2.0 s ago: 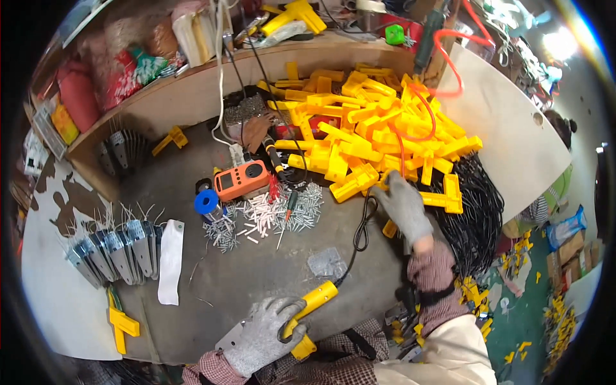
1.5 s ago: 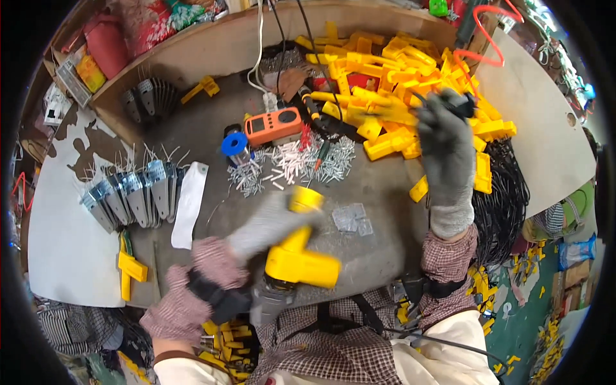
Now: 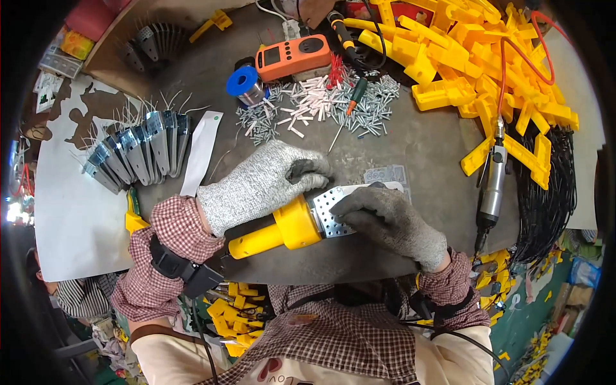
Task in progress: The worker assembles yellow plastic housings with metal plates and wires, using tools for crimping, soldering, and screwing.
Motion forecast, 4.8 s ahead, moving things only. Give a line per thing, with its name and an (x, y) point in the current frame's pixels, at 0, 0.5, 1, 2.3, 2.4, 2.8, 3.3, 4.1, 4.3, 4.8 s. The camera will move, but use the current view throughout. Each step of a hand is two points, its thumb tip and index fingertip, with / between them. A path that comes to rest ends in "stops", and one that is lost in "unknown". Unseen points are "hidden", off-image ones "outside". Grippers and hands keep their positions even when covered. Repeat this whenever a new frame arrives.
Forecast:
yellow welding tool with metal plate and cord: (300, 222) (296, 229) (307, 225) (324, 210) (326, 213) (322, 219) (323, 219) (327, 213) (327, 213) (335, 215)
silver pneumatic screwdriver: (493, 188) (493, 188) (493, 188) (430, 183) (423, 179) (420, 182) (421, 180) (423, 171) (419, 168) (408, 153)
left hand: (318, 186)/(325, 176) (321, 204)/(322, 197) (319, 246)/(320, 201) (334, 227)/(325, 195) (333, 227)/(326, 196) (335, 230)/(328, 198) (339, 234)/(326, 198) (327, 212)/(326, 198) (323, 210)/(325, 198) (328, 219)/(334, 192)
right hand: (348, 223)/(342, 214) (346, 228)/(338, 216) (336, 229)/(334, 219) (452, 167)/(443, 142) (443, 164)/(437, 144) (439, 169)/(433, 149) (440, 168)/(431, 153) (442, 161)/(441, 136) (441, 159)/(439, 134) (436, 148)/(418, 132)

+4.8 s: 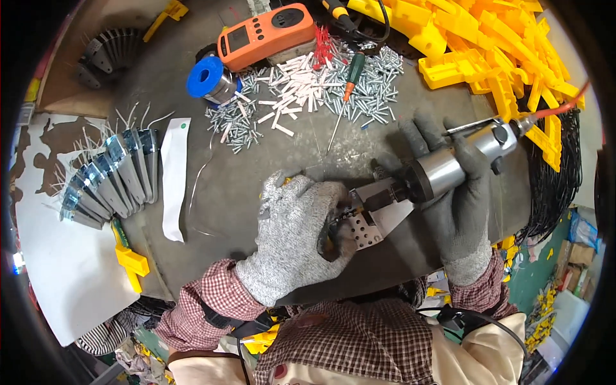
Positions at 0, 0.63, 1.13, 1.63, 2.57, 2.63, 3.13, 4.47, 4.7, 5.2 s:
yellow welding tool with metal plate and cord: (345, 223) (295, 233) (311, 242) (312, 246) (311, 243) (310, 242) (307, 244) (281, 260) (264, 247) (251, 238)
silver pneumatic screwdriver: (448, 168) (473, 174) (435, 188) (432, 189) (441, 195) (444, 203) (436, 206) (498, 176) stops
white sticker backing strip: (174, 178) (174, 178) (174, 178) (174, 178) (174, 178) (174, 178) (174, 178) (174, 178) (174, 178) (187, 127)
left hand: (338, 233)/(342, 201) (291, 279)/(265, 250) (289, 277)/(260, 255) (292, 282)/(261, 258) (287, 276)/(262, 254) (287, 276)/(260, 253) (290, 274)/(262, 255) (248, 248)/(257, 222) (349, 211)/(313, 207) (197, 137)/(174, 116)
right hand: (464, 143)/(437, 120) (493, 160)/(475, 110) (457, 177)/(447, 140) (453, 174)/(444, 141) (462, 191)/(452, 142) (465, 195)/(456, 146) (449, 197)/(442, 170) (56, 301)/(40, 289) (119, 27)/(107, 14) (292, 7)/(290, 6)

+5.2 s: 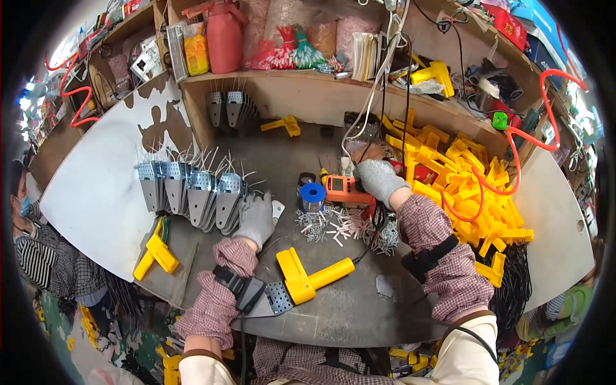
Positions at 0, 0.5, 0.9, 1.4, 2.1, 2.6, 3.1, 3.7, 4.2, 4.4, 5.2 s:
yellow welding tool with metal plate and cord: (298, 285) (298, 285) (298, 285) (297, 287) (291, 287) (301, 267) (199, 345) hidden hidden hidden hidden
white sticker backing strip: (275, 210) (257, 242) (258, 256) (263, 321) hidden hidden hidden hidden hidden hidden hidden
perforated metal heating plate with wires: (227, 197) (227, 197) (227, 197) (227, 197) (227, 197) (227, 197) (227, 197) (227, 197) (228, 196) (230, 193) (356, 296)
left hand: (270, 219)/(264, 197) (273, 221)/(269, 211) (269, 228)/(265, 213) (268, 307)/(271, 303) outside (341, 286)/(337, 257) (218, 361)/(214, 339) (213, 316)/(218, 324) (221, 184)/(222, 178) (217, 179)/(223, 165) (341, 320)/(337, 285)
right hand: (362, 178)/(360, 176) (283, 216)/(283, 206) (280, 221)/(285, 214) (308, 266)/(304, 259) (362, 191)/(352, 175) (360, 186)/(362, 177) (392, 325)/(379, 287) outside (197, 353)/(178, 342) (209, 353)/(190, 340) (382, 202)/(376, 192)

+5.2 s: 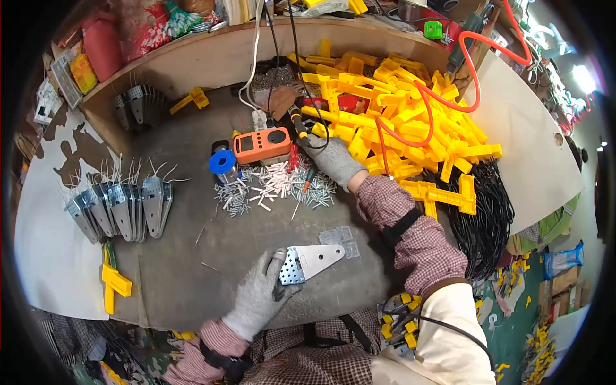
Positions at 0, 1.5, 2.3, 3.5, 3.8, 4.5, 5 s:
perforated metal heating plate with wires: (308, 262) (309, 269) (310, 266) (303, 267) (301, 271) (299, 273) (308, 267)
yellow plastic T-shaped housing: (454, 196) (454, 196) (275, 278) (275, 293) (278, 299) (274, 295) (280, 295)
left hand: (299, 292)/(281, 255) (284, 306)/(280, 256) (257, 272)/(239, 267) (279, 324)/(296, 275) (283, 327)/(296, 273) (286, 326)/(297, 276) (291, 326)/(301, 276)
right hand: (312, 148)/(303, 139) (426, 213)/(428, 190) (328, 285)/(323, 240) (302, 267)/(301, 259) (295, 271)/(291, 261) (296, 275)/(282, 261) (299, 275)/(287, 261)

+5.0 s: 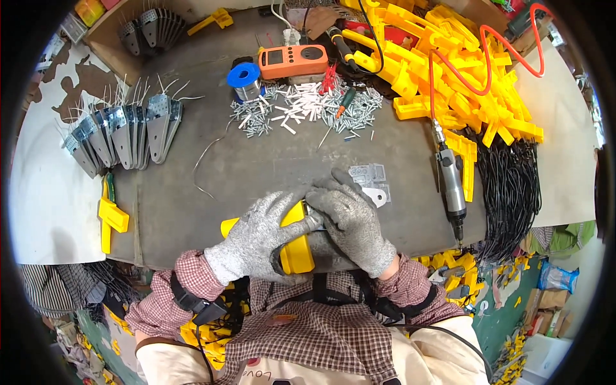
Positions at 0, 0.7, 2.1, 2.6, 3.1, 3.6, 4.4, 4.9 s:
silver pneumatic screwdriver: (450, 185) (450, 185) (450, 185) (450, 185) (450, 185) (450, 185) (445, 175) (406, 174)
perforated metal heating plate with wires: (332, 207) (333, 206) (342, 205) (331, 208) (333, 202) (348, 198) (341, 203) (339, 208)
left hand: (301, 274)/(323, 217) (304, 275)/(326, 221) (296, 277)/(312, 208) (297, 277)/(313, 206) unknown
right hand: (320, 216)/(309, 196) (322, 212)/(313, 195) (396, 148)/(403, 139) (347, 213)/(343, 206) (329, 232)/(324, 222) (330, 237)/(325, 229) (456, 167)/(441, 144) (414, 161)/(413, 146)

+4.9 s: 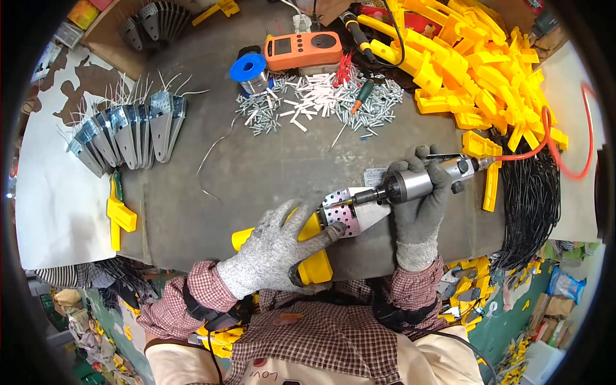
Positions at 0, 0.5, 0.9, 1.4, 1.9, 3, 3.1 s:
silver pneumatic screwdriver: (425, 180) (433, 192) (426, 197) (436, 195) (483, 161) stops
perforated metal heating plate with wires: (352, 210) (353, 200) (353, 202) (355, 201) (287, 216) stops
yellow plastic T-shaped housing: (308, 245) (308, 245) (309, 247) (315, 249) (333, 249) stops
left hand: (320, 282)/(334, 230) (315, 282)/(328, 218) (311, 280)/(326, 216) (338, 283)/(331, 218) (280, 142)/(280, 130) (288, 150)/(296, 140) (291, 161)/(302, 152)
right hand: (435, 166)/(435, 147) (444, 178)/(446, 158) (436, 182)/(437, 161) (454, 175)/(449, 154) (353, 379)/(329, 370) (525, 178)/(530, 174) (534, 173)/(539, 168)

